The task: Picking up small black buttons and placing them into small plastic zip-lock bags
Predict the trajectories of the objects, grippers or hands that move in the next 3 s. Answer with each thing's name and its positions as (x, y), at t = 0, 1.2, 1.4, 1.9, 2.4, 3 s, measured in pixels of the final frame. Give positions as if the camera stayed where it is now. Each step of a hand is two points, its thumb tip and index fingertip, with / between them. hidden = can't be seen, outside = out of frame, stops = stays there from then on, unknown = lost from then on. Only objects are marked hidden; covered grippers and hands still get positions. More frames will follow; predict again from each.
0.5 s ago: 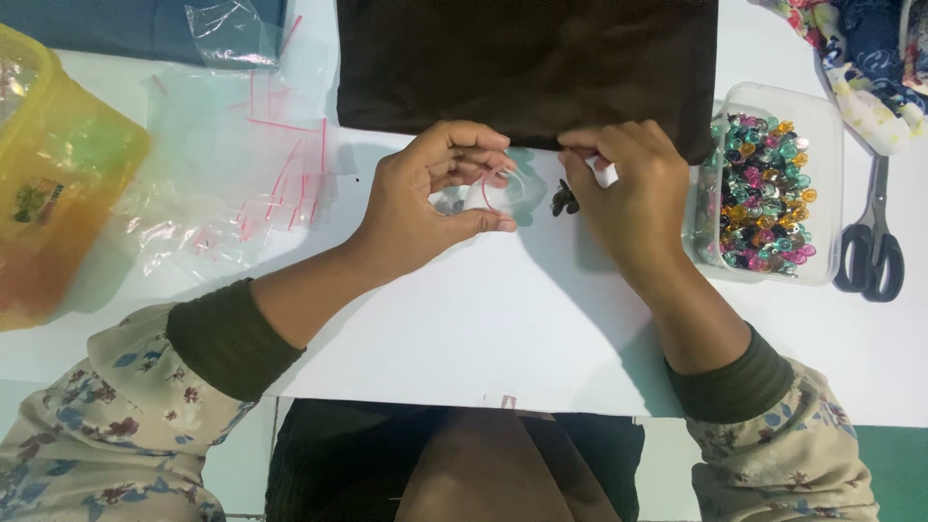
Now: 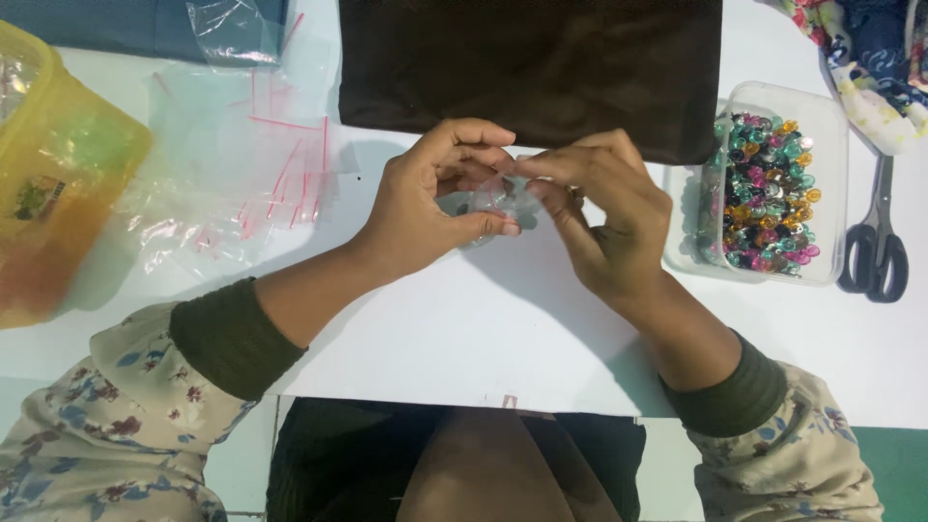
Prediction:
small black button: hidden (547, 172) (516, 192) hidden hidden hidden
small black button: hidden hidden hidden (579, 192) (574, 189) (525, 182)
right hand: (528, 181)/(521, 164) (549, 174)/(553, 166) (522, 188)/(519, 183) (586, 173)/(565, 172) (593, 191)/(582, 183) (531, 183)/(528, 171)

